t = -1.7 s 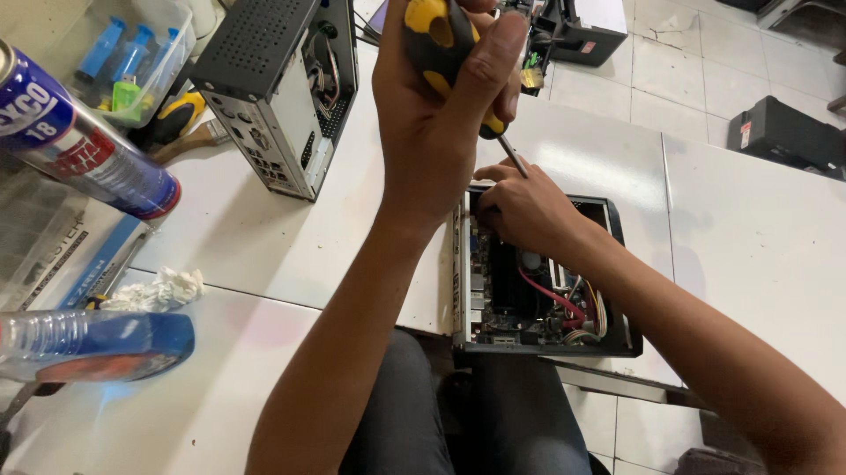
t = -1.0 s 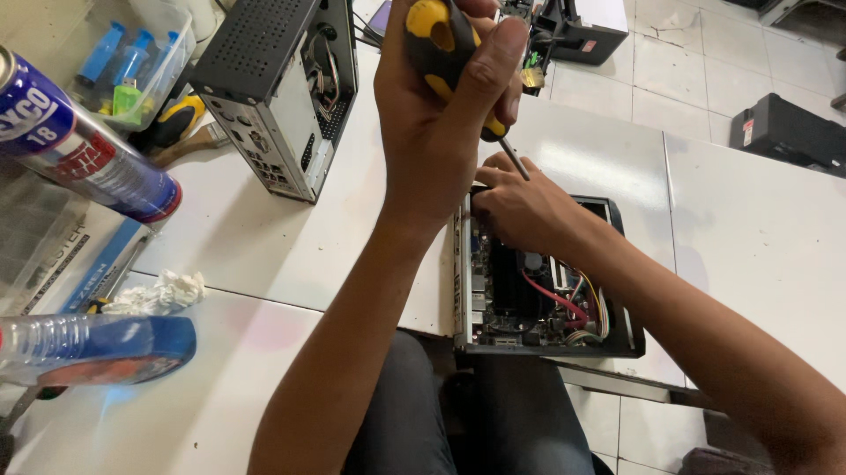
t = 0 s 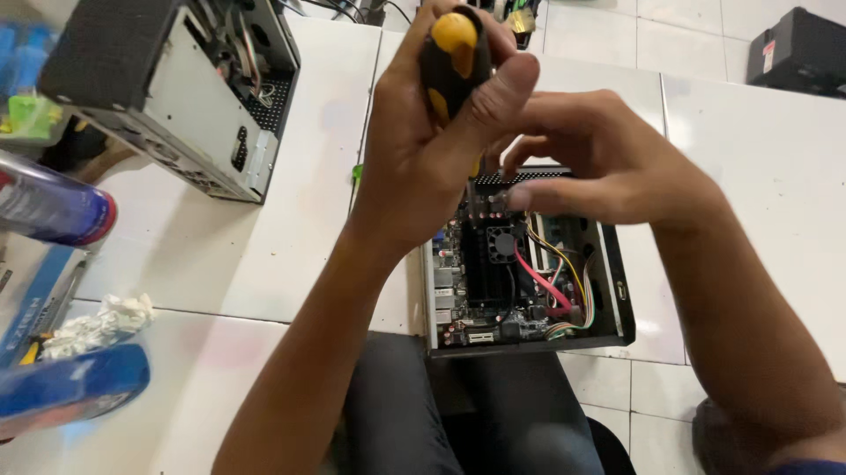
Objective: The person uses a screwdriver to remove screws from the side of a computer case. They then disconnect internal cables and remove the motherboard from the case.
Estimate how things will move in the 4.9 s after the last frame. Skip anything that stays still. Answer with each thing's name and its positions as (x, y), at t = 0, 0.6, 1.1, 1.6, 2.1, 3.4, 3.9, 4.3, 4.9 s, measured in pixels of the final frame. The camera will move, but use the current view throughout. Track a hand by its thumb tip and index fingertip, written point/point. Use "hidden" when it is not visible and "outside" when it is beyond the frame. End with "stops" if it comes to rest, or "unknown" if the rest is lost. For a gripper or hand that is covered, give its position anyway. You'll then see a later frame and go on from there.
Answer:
large yellow and black screwdriver: (459, 90) (598, 63) (538, 122) (538, 123) (527, 135) (603, 55) (621, 46) (618, 49) (621, 58)
small metal screw: hidden hidden hidden hidden hidden (463, 133) (455, 143) (449, 151) (449, 151)
left hand: (518, 62)/(503, 60) (518, 126)/(518, 96) (468, 120)/(470, 117) (469, 121)/(471, 120) (468, 122)/(470, 119) (461, 141)/(463, 126) (442, 135)/(440, 102) (521, 267)/(530, 202) (492, 307)/(546, 232)
right hand: (508, 189)/(479, 145) (566, 98)/(569, 69) (506, 170)/(503, 130) (505, 173)/(500, 131) (500, 182)/(489, 147) (569, 88)/(593, 31) (577, 88)/(589, 41) (606, 67)/(617, 43) (616, 70)/(619, 48)

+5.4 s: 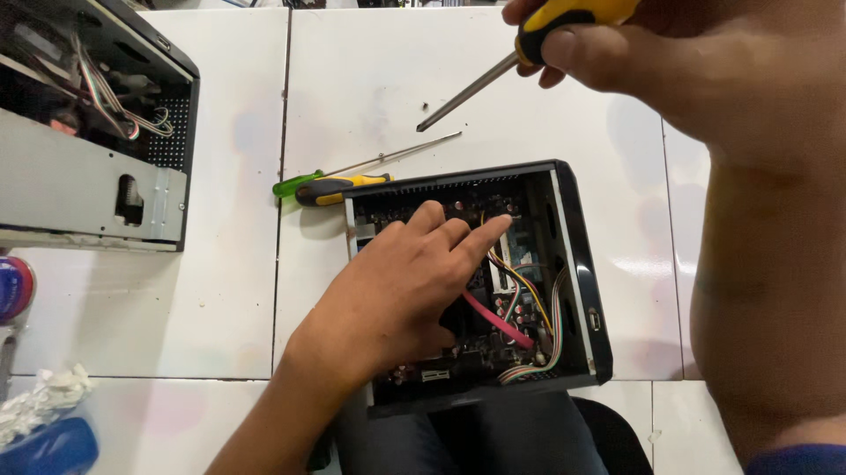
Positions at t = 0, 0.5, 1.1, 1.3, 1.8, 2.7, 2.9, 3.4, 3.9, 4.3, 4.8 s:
large yellow and black screwdriver: (553, 26) (559, 39) (695, 90) (722, 140) (646, 172) (616, 155) (635, 146) (618, 143) (610, 167) (616, 175) (622, 178)
left hand: (436, 329)/(503, 215) (496, 334)/(474, 223) (536, 336)/(584, 250) (530, 313)/(526, 279) (524, 310)/(522, 288) (532, 313)/(522, 292) (529, 310)/(521, 291) (540, 341)/(515, 297) (540, 333)/(518, 297) (541, 329)/(518, 295) (539, 320)/(518, 294)
right hand: (548, 44)/(537, 11) (550, 46)/(546, 20) (684, 32)/(679, 38) (694, 96)/(722, 76) (570, 183)/(683, 118) (577, 149)/(657, 94) (609, 165)/(664, 120) (664, 141)/(620, 140) (644, 195)/(617, 151) (618, 193)/(613, 150) (599, 180)/(658, 162)

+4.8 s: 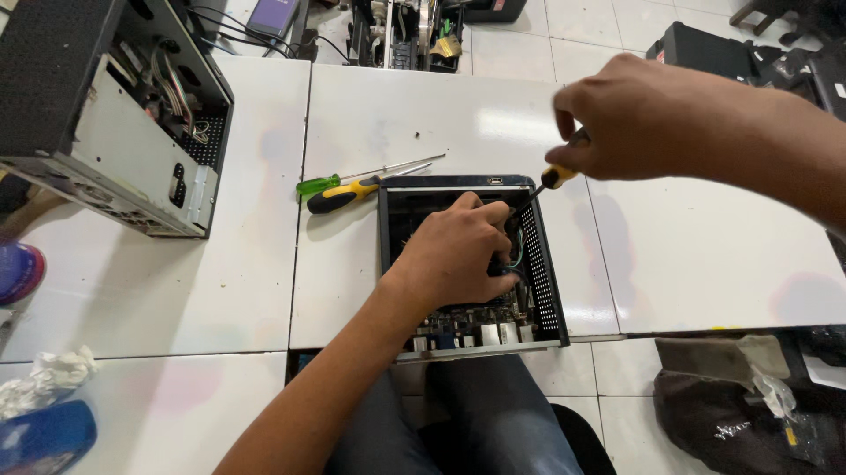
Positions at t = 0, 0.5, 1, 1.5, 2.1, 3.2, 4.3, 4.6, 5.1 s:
large yellow and black screwdriver: (564, 164) (561, 160) (557, 150) (564, 160) (561, 167) (561, 149) (549, 140) stops
left hand: (516, 279)/(498, 265) (514, 278)/(494, 267) (517, 281)/(497, 267) (515, 280)/(497, 266) (514, 278)/(496, 268) (516, 279)/(498, 264) (505, 290)/(495, 255) stops
right hand: (551, 163)/(584, 155) (546, 173)/(562, 142) (560, 161)/(552, 139) (553, 174)/(557, 139) (551, 172)/(579, 160) (550, 163)/(556, 131) (554, 149)/(554, 131) (547, 145)/(544, 116) (556, 136)/(553, 126)

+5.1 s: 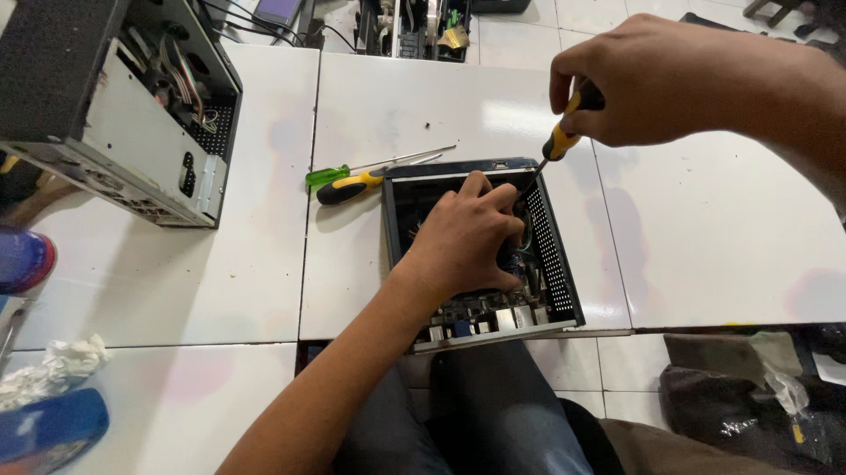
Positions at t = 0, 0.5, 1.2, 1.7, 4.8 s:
large yellow and black screwdriver: (567, 127) (565, 135) (569, 134) (566, 131) (659, 14)
left hand: (516, 287)/(506, 249) (516, 284)/(507, 249) (518, 286)/(507, 250) (517, 284)/(508, 249) (398, 118)/(388, 107)
right hand: (572, 125)/(568, 116) (552, 149)/(562, 118) (562, 144)/(568, 125) (563, 140)/(570, 121) outside

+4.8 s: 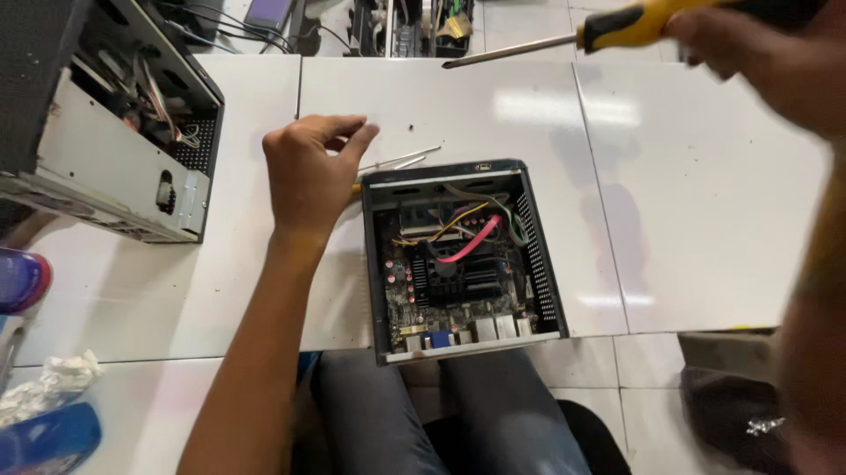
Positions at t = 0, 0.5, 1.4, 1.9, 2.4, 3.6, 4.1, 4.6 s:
large yellow and black screwdriver: (634, 25) (601, 101) (563, 115) (565, 125) (562, 124) (562, 121) (621, 94) (671, 181)
small metal screw: (366, 121) (368, 165) (398, 137) stops
left hand: (374, 133)/(363, 123) (360, 173)/(364, 163) (397, 149)/(401, 135) (360, 119)/(362, 109) (470, 283)/(470, 202) (465, 303)/(471, 241) (501, 339)/(495, 275) (508, 330)/(513, 305)
right hand: (655, 10)/outside (619, 46)/(598, 44) (554, 78)/(543, 77) (554, 81)/(542, 92) (548, 82)/(536, 94) (556, 82)/(542, 97) (635, 44)/(645, 56) (643, 169)/(677, 153)

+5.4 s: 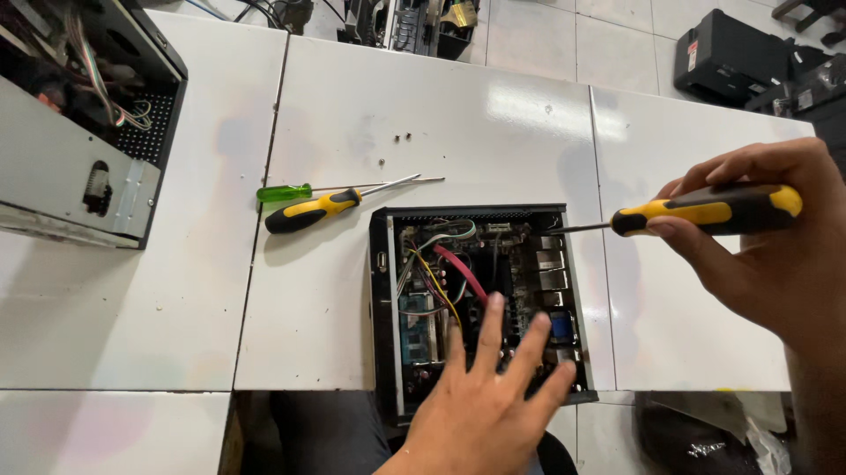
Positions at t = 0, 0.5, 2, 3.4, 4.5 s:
large yellow and black screwdriver: (681, 215) (663, 196) (643, 183) (638, 176) (619, 177)
small open black computer case with motherboard: (480, 310) (496, 318) (499, 310) stops
left hand: (552, 431)/(566, 364) (609, 457)/(625, 391) (537, 410)/(553, 378) (529, 418)/(543, 375) (526, 438)/(527, 394)
right hand: (654, 228)/(730, 177) (642, 211)/(704, 155) (616, 193)/(681, 144) (628, 181)/(652, 176) (617, 193)/(616, 173)

